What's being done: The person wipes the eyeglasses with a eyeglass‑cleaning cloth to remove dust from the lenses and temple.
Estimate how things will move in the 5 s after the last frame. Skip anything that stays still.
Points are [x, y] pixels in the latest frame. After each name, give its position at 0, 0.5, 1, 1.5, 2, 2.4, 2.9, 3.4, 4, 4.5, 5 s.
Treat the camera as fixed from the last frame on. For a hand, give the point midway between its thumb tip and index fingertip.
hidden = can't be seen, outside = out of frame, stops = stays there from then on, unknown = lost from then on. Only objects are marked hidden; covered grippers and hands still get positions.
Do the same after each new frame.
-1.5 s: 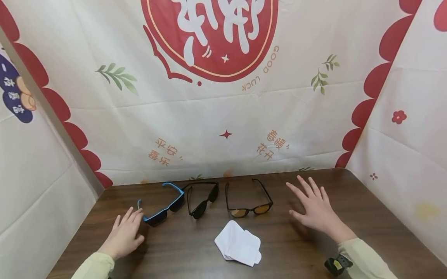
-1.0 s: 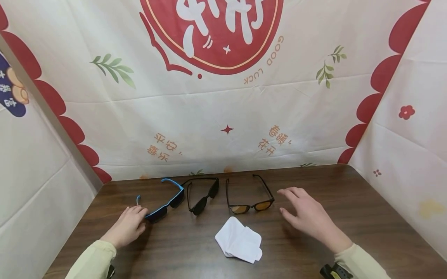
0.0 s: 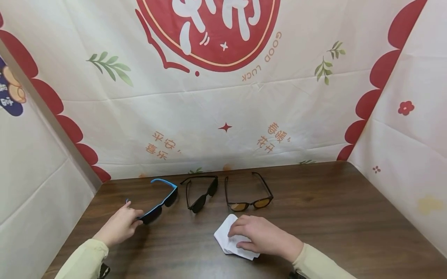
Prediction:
blue-framed sunglasses: [160, 203] [160, 202] [179, 207] [196, 208] [212, 203] [220, 201] [223, 191] [224, 189] [226, 192] [227, 188] [228, 192]
white cleaning cloth: [235, 236] [233, 238] [239, 239] [229, 230] [227, 224] [230, 222] [233, 210] [233, 213] [238, 210] [234, 223] [241, 212]
left hand: [150, 223] [146, 226] [165, 231] [183, 232] [203, 228] [214, 229] [225, 219] [229, 213] [229, 217] [229, 214] [230, 218]
right hand: [240, 242] [235, 248] [240, 239] [239, 221] [229, 211] [233, 205] [234, 200] [233, 203] [239, 199] [232, 212] [242, 202]

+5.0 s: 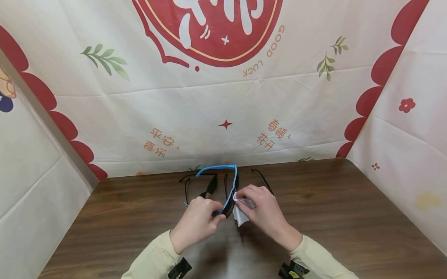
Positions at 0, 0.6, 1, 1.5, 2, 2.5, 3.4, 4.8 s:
blue-framed sunglasses: [229, 191] [228, 188] [229, 191] [228, 188] [227, 190] [230, 189] [227, 189] [231, 204]
white cleaning cloth: [241, 211] [236, 226] [241, 210] [234, 225] [238, 212] [233, 227] [232, 226] [248, 197]
left hand: [232, 217] [229, 215] [231, 217] [228, 215] [228, 216] [229, 216] [228, 217] [229, 232]
right hand: [243, 201] [233, 213] [242, 197] [231, 214] [241, 200] [232, 215] [230, 214] [248, 188]

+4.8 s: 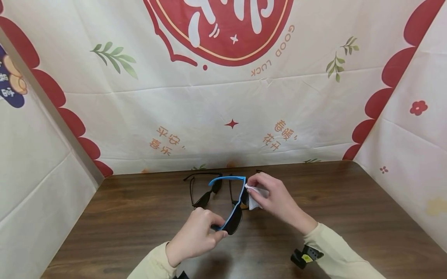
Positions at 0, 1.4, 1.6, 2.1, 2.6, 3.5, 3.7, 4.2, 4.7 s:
white cleaning cloth: [254, 198] [256, 201] [256, 199] [254, 210] [253, 207] [254, 205] [250, 219] [257, 206] [252, 222]
left hand: [235, 233] [235, 236] [235, 237] [233, 235] [233, 237] [232, 239] [231, 236] [233, 242] [231, 236]
right hand: [254, 189] [257, 191] [256, 190] [255, 199] [254, 197] [254, 196] [250, 205] [258, 194] [251, 210]

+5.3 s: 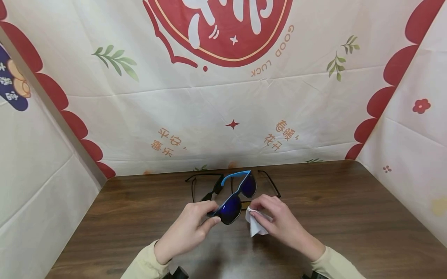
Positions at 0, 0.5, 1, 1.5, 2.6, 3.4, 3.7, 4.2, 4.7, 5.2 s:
blue-framed sunglasses: [236, 196] [237, 183] [240, 185] [240, 194] [239, 199] [241, 200] [238, 197] [242, 199] stops
white cleaning cloth: [256, 223] [253, 226] [246, 225] [241, 221] [233, 222] [231, 222] [229, 222] [239, 221] [237, 220] [235, 223]
left hand: [228, 220] [227, 200] [229, 196] [224, 203] [226, 218] [232, 223] [230, 221] stops
right hand: [256, 211] [253, 214] [249, 209] [246, 206] [236, 208] [231, 206] [229, 213] [243, 206] [239, 203] [238, 215]

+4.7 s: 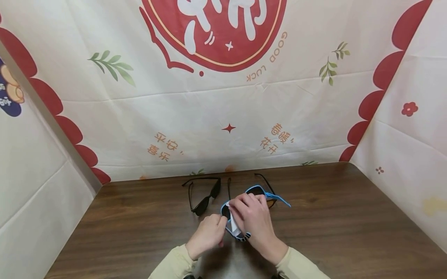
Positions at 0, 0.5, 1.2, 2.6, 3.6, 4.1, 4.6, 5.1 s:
white cleaning cloth: [235, 222] [232, 226] [237, 216] [232, 218] [237, 218] [231, 228] [233, 224] [246, 208]
right hand: [236, 206] [236, 218] [240, 202] [235, 205] [241, 204] [232, 215] [238, 209] [253, 196]

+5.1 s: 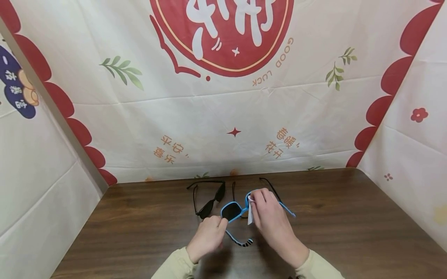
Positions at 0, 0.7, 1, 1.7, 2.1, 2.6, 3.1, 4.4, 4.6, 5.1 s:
blue-framed sunglasses: [244, 208] [243, 208] [244, 210] [245, 208] [245, 209] [246, 207] [245, 207] [240, 203] [231, 198] [191, 192]
white cleaning cloth: [251, 212] [251, 218] [260, 222] [254, 216] [262, 218] [255, 212] [258, 221] [255, 233] [256, 240] [268, 240]
left hand: [232, 228] [232, 228] [232, 229] [233, 227] [233, 228] [234, 226] [233, 227] [226, 222] [217, 218] [181, 214]
right hand: [258, 200] [256, 202] [266, 201] [256, 201] [267, 200] [259, 197] [261, 204] [253, 221] [255, 228] [268, 228]

